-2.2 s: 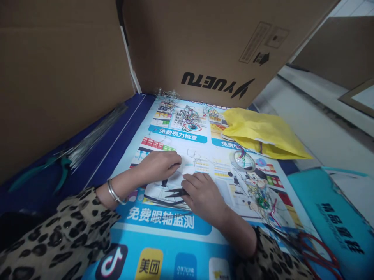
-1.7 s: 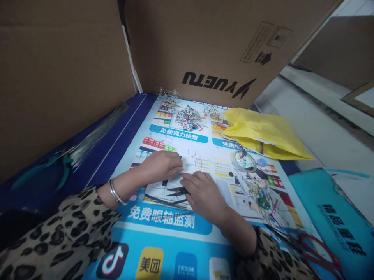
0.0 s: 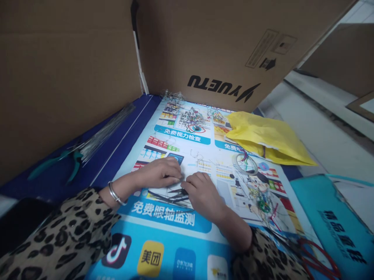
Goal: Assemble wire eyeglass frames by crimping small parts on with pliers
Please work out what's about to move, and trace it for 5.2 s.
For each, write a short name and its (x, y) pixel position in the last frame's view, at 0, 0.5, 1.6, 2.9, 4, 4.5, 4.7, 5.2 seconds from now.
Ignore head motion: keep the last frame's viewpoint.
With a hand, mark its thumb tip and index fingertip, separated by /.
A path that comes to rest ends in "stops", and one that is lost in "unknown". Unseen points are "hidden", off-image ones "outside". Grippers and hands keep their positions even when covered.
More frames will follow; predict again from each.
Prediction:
black needle-nose pliers: (182, 191) (182, 191) (182, 191) (199, 187) (199, 184) stops
left hand: (179, 181)/(183, 182) (179, 179)/(179, 181) (178, 185)/(178, 185) (177, 172)/(180, 172) (177, 176)/(185, 176) (178, 180)/(185, 178) (178, 180)/(183, 179) (175, 175)/(183, 174)
right hand: (188, 189)/(182, 187) (187, 189)/(183, 189) (187, 190)/(181, 187) (196, 189)/(199, 187) (194, 187)/(201, 188) stops

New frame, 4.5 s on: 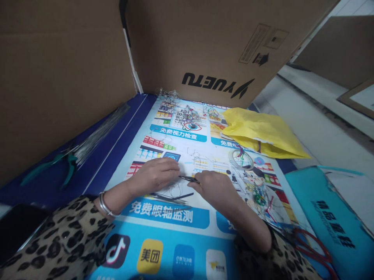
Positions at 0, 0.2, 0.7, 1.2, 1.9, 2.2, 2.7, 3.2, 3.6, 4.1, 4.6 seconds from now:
black needle-nose pliers: (193, 180) (194, 179) (195, 179) (193, 176) (197, 182) (196, 182) (190, 185) (188, 185) (187, 173) (194, 178) (193, 180)
left hand: (175, 179)/(182, 176) (175, 178)/(180, 177) (171, 174)/(179, 173) (172, 172)/(180, 169) (171, 171)/(179, 169) (171, 171)/(179, 169) (171, 169)/(176, 169) (170, 169)/(176, 168) (173, 170)/(177, 168) (170, 169)/(176, 168) (171, 167)/(175, 166)
right hand: (190, 184)/(198, 184) (190, 183)/(198, 183) (191, 181)/(199, 183) (188, 178)/(197, 179) (193, 184)/(201, 183) (192, 184)/(200, 183) (188, 188)/(195, 186) (189, 190)/(194, 188) (188, 178)/(195, 176) (191, 181)/(200, 181) (189, 182)/(198, 183)

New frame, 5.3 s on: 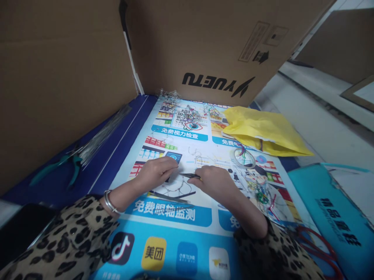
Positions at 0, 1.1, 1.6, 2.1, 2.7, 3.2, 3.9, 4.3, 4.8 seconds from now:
black needle-nose pliers: (194, 176) (193, 176) (191, 176) (187, 172) (186, 172) (185, 172) (188, 170) (190, 169) (187, 172)
left hand: (175, 169)/(179, 168) (175, 167)/(176, 171) (175, 167)/(177, 170) (174, 165)/(177, 166) (173, 165)/(177, 165) (173, 164)/(176, 165) stops
right hand: (190, 179)/(198, 179) (188, 179)/(197, 180) (186, 179)/(195, 179) (184, 176)/(192, 175) (185, 175)/(192, 175) (184, 176)/(192, 176) (185, 173)/(192, 174) (187, 172)/(192, 173) (185, 175)/(191, 175)

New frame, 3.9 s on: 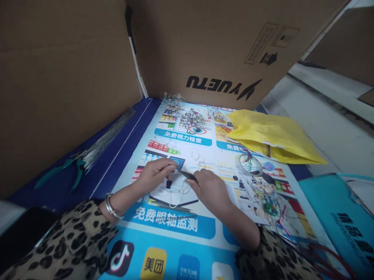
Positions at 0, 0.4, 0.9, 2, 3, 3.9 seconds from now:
black needle-nose pliers: (191, 177) (193, 175) (190, 178) (188, 180) (193, 179) (178, 167)
thin silver wire frame: (176, 184) (176, 182) (174, 187) (171, 188) (177, 180) (171, 175)
left hand: (174, 167)/(177, 168) (173, 167)/(178, 167) (175, 168)/(178, 169) (175, 170)/(178, 172) (175, 169)/(177, 162) (165, 171)/(170, 170)
right hand: (188, 180)/(195, 180) (190, 178)/(195, 179) (188, 181)/(194, 181) (186, 183)/(194, 184) (191, 183)/(199, 183) (177, 170)/(178, 170)

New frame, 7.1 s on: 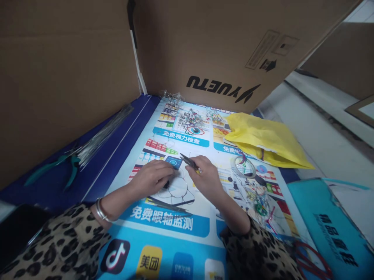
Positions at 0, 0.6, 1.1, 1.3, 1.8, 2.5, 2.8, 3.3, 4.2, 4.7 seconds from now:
black needle-nose pliers: (192, 164) (186, 168) (185, 169) (185, 170) (184, 166) (185, 164) (185, 165) (205, 154) (232, 162) (241, 167)
left hand: (167, 175)/(177, 174) (176, 173)/(177, 174) (173, 168)/(175, 170) (170, 168)/(173, 171) (172, 169)/(173, 166) (173, 170)/(173, 172) (176, 172)/(176, 173) (169, 171)/(175, 169) (186, 210)/(193, 183) (186, 200)/(189, 174)
right hand: (187, 166)/(186, 162) (184, 170)/(182, 168) (182, 171)/(181, 170) (182, 173)/(180, 171) (182, 169)/(180, 165) (182, 167)/(181, 171) (182, 169)/(180, 166) (199, 160)/(197, 158) (221, 163)/(220, 163) (234, 164)/(228, 164)

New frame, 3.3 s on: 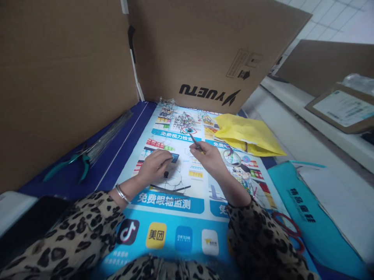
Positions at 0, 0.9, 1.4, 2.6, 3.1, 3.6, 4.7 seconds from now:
black needle-nose pliers: (197, 145) (219, 151) (227, 155) (197, 166) (184, 177) (171, 204) (183, 188)
thin silver wire frame: (174, 170) hidden hidden (170, 170) (168, 169) (169, 168) (166, 170)
left hand: (169, 162)/(173, 160) (185, 193)/(189, 172) (184, 187)/(186, 166) (164, 160)/(166, 156) (163, 158)/(166, 156) (164, 157)/(167, 156) (165, 155)/(164, 155)
right hand: (192, 150)/(191, 149) (210, 153)/(210, 153) (221, 153)/(216, 154) (196, 167)/(192, 164) (185, 180)/(185, 180) (174, 210)/(172, 196) (191, 188)/(189, 186)

